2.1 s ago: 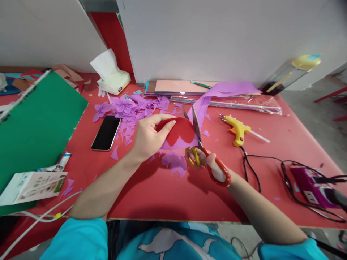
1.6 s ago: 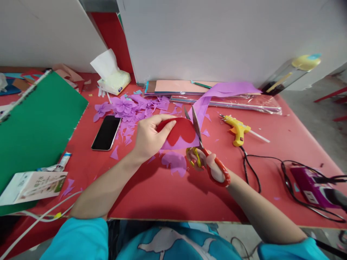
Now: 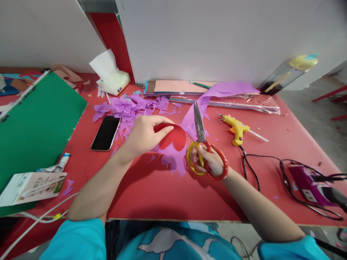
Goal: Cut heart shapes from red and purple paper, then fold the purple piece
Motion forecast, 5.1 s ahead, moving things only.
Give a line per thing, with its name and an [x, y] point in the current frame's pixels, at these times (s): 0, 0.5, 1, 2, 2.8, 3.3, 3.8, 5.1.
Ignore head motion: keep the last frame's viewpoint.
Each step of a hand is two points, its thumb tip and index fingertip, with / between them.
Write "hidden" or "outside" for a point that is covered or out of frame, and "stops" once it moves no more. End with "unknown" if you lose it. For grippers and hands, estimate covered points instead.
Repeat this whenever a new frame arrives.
scissors with red and yellow handles: [203, 143] [210, 139] [207, 142] [199, 145] [195, 149] stops
red heart-like cutout stacked on purple paper: [172, 138] [185, 147] [184, 154] [168, 132] [170, 138] [171, 138] [171, 138] [173, 143]
left hand: [172, 127]/[175, 127] [183, 138]/[186, 138] [189, 147]/[188, 150] [167, 117]/[168, 114] [171, 121]/[172, 119] [171, 121]/[173, 119] [172, 122]/[173, 120] [174, 125]/[176, 124]
right hand: [198, 146]/[196, 159] [192, 145]/[198, 149] [190, 149]/[196, 154] [201, 157]/[188, 154] [205, 158]/[187, 160] [204, 157]/[197, 165] [197, 157]/[197, 164] [206, 156]/[190, 163]

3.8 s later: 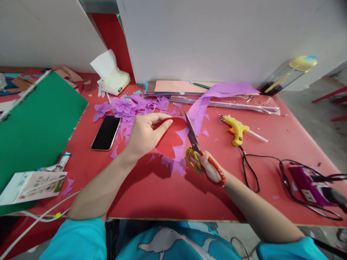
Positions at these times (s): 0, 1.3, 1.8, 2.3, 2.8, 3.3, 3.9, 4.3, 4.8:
red heart-like cutout stacked on purple paper: [171, 138] [173, 142] [174, 144] [175, 144] [176, 144] [174, 144] [169, 146] [165, 149] [160, 149]
left hand: [172, 122]/[173, 120] [174, 124]/[177, 124] [176, 127]/[178, 125] [177, 126]/[179, 125] [177, 126]/[179, 124] [176, 126]/[178, 125] [174, 127]/[176, 127] [171, 129]/[174, 130] [168, 131]/[170, 132]
right hand: [197, 157]/[197, 164] [206, 156]/[190, 163] [208, 155]/[187, 161] [210, 155]/[195, 166] [210, 156]/[196, 165] [207, 157]/[196, 164] [204, 158]/[201, 167] [201, 158]/[203, 166] [191, 160]/[203, 165]

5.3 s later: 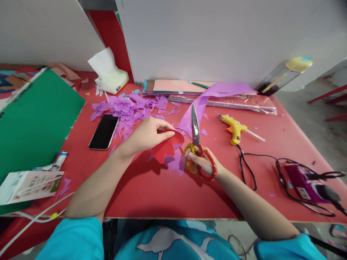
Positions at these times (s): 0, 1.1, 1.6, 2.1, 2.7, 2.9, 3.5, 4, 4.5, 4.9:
scissors with red and yellow handles: [197, 146] [209, 141] [207, 143] stops
red heart-like cutout stacked on purple paper: [168, 145] [186, 148] [181, 142] [180, 142] [179, 146] [179, 146] [178, 148] stops
left hand: [173, 133]/[175, 134] [185, 153]/[182, 152] [184, 151]/[179, 152] [184, 151]/[180, 151] [178, 145]/[176, 152] [177, 145]/[177, 152] [176, 146]/[178, 151] [176, 145]/[175, 151] [177, 147]/[176, 149] [177, 148]/[174, 153]
right hand: [188, 153]/[189, 161] [193, 144]/[197, 148] [190, 147]/[195, 149] [190, 147]/[195, 151] stops

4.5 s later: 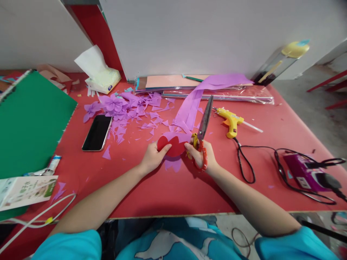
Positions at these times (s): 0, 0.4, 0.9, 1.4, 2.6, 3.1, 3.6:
scissors with red and yellow handles: [200, 139] [200, 139] [201, 139] [200, 140] [189, 141] stops
red heart-like cutout stacked on purple paper: [173, 145] [173, 146] [172, 147] [173, 147] [165, 118] [171, 124] [174, 128]
left hand: [171, 144]/[171, 146] [172, 145]/[169, 150] [164, 139]/[168, 150] [174, 147]/[174, 147] [162, 117]/[154, 128] [167, 124]/[160, 139] [172, 129]/[165, 143]
right hand: [185, 143]/[190, 150] [184, 144]/[190, 149] [185, 144]/[192, 151] [185, 145]/[191, 151] [186, 145]/[175, 146] [187, 148]/[173, 148] [185, 146]/[173, 149]

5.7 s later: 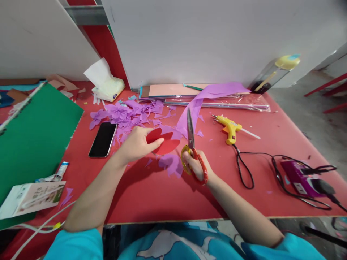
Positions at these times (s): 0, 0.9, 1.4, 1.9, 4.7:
scissors with red and yellow handles: hidden [203, 147] [204, 146] [204, 147] [179, 155]
red heart-like cutout stacked on purple paper: [163, 141] [177, 144] [177, 143] [176, 143] [162, 131]
left hand: [162, 139]/[152, 145] [173, 141]/[167, 141] [174, 144]/[173, 138] [171, 140]/[174, 124] [163, 135]/[164, 129]

